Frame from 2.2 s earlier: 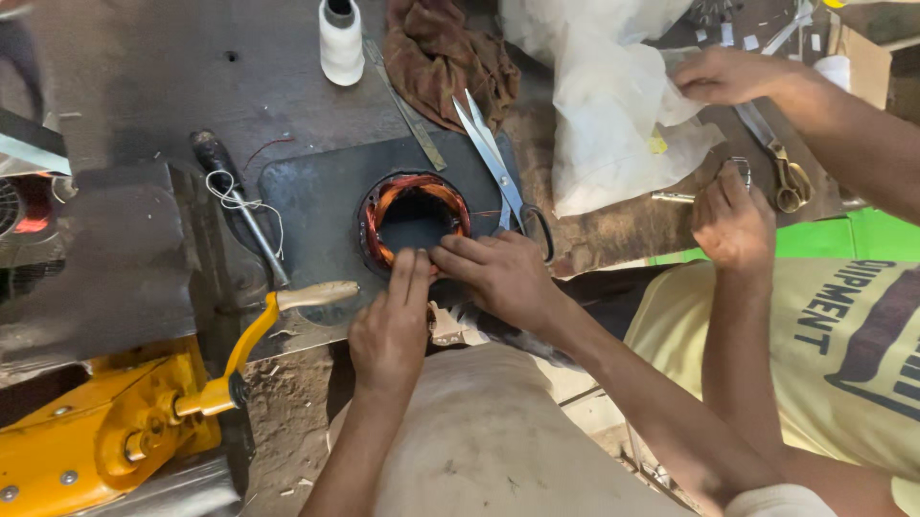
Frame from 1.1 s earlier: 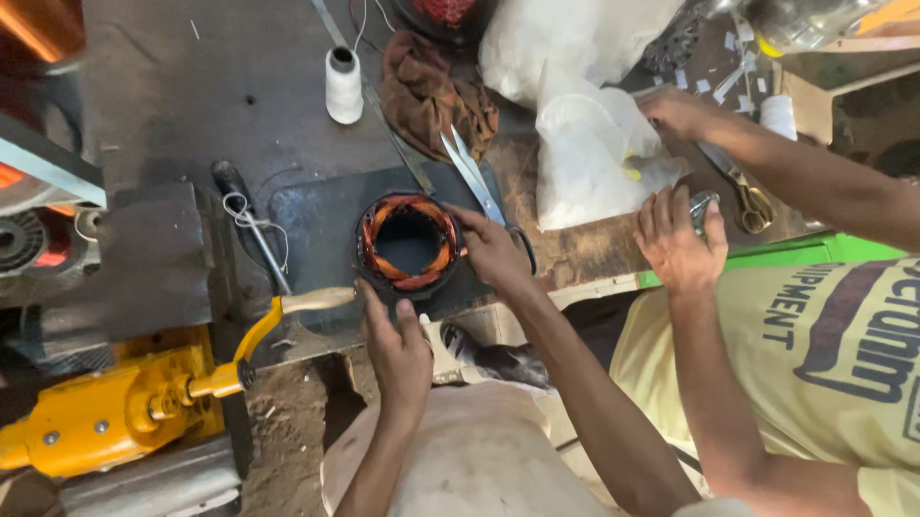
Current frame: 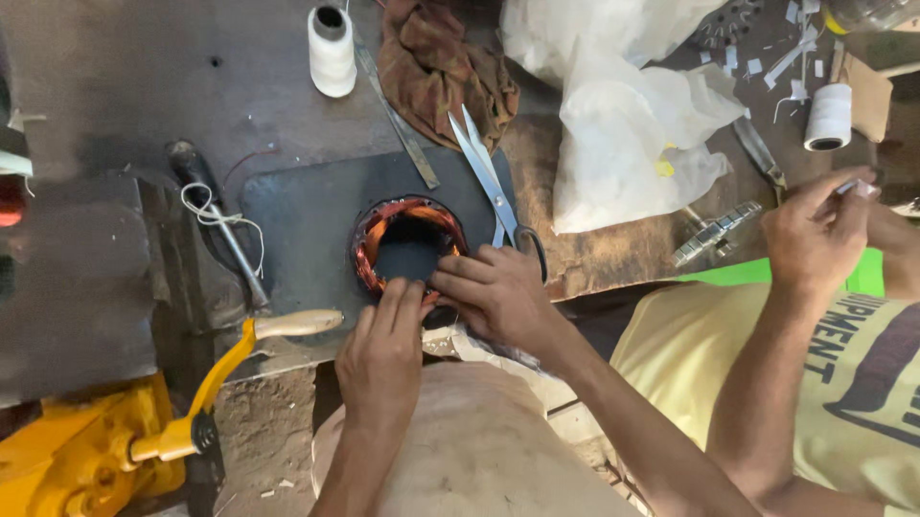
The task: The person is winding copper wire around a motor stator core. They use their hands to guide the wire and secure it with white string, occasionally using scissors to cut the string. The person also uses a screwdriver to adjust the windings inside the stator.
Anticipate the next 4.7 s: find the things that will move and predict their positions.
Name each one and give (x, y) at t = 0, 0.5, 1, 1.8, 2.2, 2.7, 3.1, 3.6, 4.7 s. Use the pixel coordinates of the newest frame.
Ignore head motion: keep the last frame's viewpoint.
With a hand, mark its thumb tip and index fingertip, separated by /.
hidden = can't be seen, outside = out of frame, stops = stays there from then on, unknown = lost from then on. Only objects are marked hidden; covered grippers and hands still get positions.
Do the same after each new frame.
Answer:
motor stator with copper windings: (410, 250) (417, 249) (401, 253) (419, 249) (430, 250) (418, 252) (427, 241) (402, 274) (402, 274)
left hand: (429, 302)/(415, 279) (409, 267)/(426, 235) (488, 257)/(503, 239) (389, 331)/(419, 294) (327, 297)/(357, 267) (453, 347)/(450, 307) (483, 293)/(490, 274) (252, 288)/(235, 252) (380, 389)/(413, 356)
right hand: (441, 297)/(433, 273) (489, 260)/(473, 217) (832, 167)/(858, 149) (708, 269)/(717, 255) (504, 300)/(498, 270) (876, 203)/(883, 189) (742, 357)/(766, 351) (535, 162)/(528, 148) (625, 243)/(605, 231)

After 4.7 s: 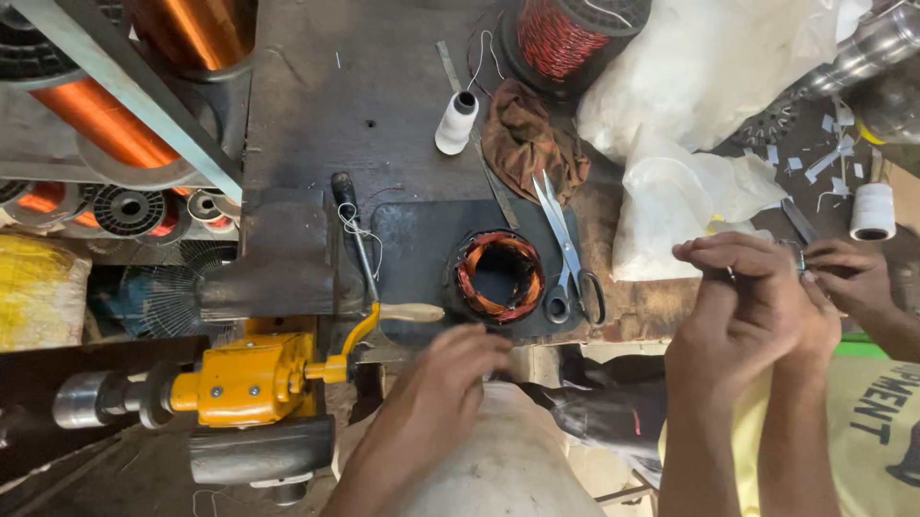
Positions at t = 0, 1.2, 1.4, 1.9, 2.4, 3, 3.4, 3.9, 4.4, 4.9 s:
motor stator with copper windings: (496, 277) (496, 277) (496, 277) (496, 277) (496, 277) (551, 291) (550, 284) (546, 272) (527, 248) (523, 252)
black-handled metal screwdriver: (355, 236) (548, 328) (604, 214) (691, 206) (641, 296) (596, 259) (575, 309) (598, 299) (612, 303) (629, 292)
left hand: (474, 383)/(505, 358) (534, 316)/(535, 215) (577, 269)/(511, 192) (489, 249)/(449, 166) (569, 304)/(585, 254) (552, 370)/(489, 295) (561, 359)/(493, 301) (561, 343)/(492, 286) (538, 344)/(498, 257) (525, 346)/(498, 255)
right hand: (690, 279)/(677, 265) (604, 360)/(561, 307) (641, 247)/(596, 212) (690, 245)/(668, 227) (628, 322)/(616, 310) (619, 328)/(615, 316) (644, 364)/(622, 378) (630, 356)/(628, 355) (636, 333)/(630, 327) (657, 328)/(650, 323)

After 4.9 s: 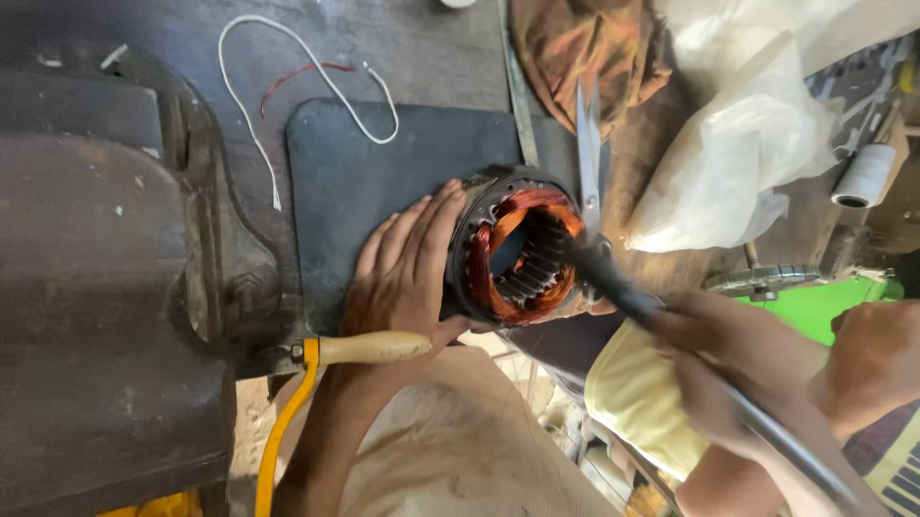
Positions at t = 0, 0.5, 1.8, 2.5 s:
motor stator with copper windings: (517, 248) (511, 251) (484, 239) (480, 233)
black-handled metal screwdriver: (676, 337) (676, 251) (623, 288) (600, 201)
left hand: (473, 332)/(455, 202) (533, 342)/(435, 245) (471, 327)/(416, 179) (442, 338)/(414, 167)
right hand: (669, 354)/(662, 347) (695, 244)/(690, 253) (600, 271)/(597, 267) (574, 227)/(569, 225)

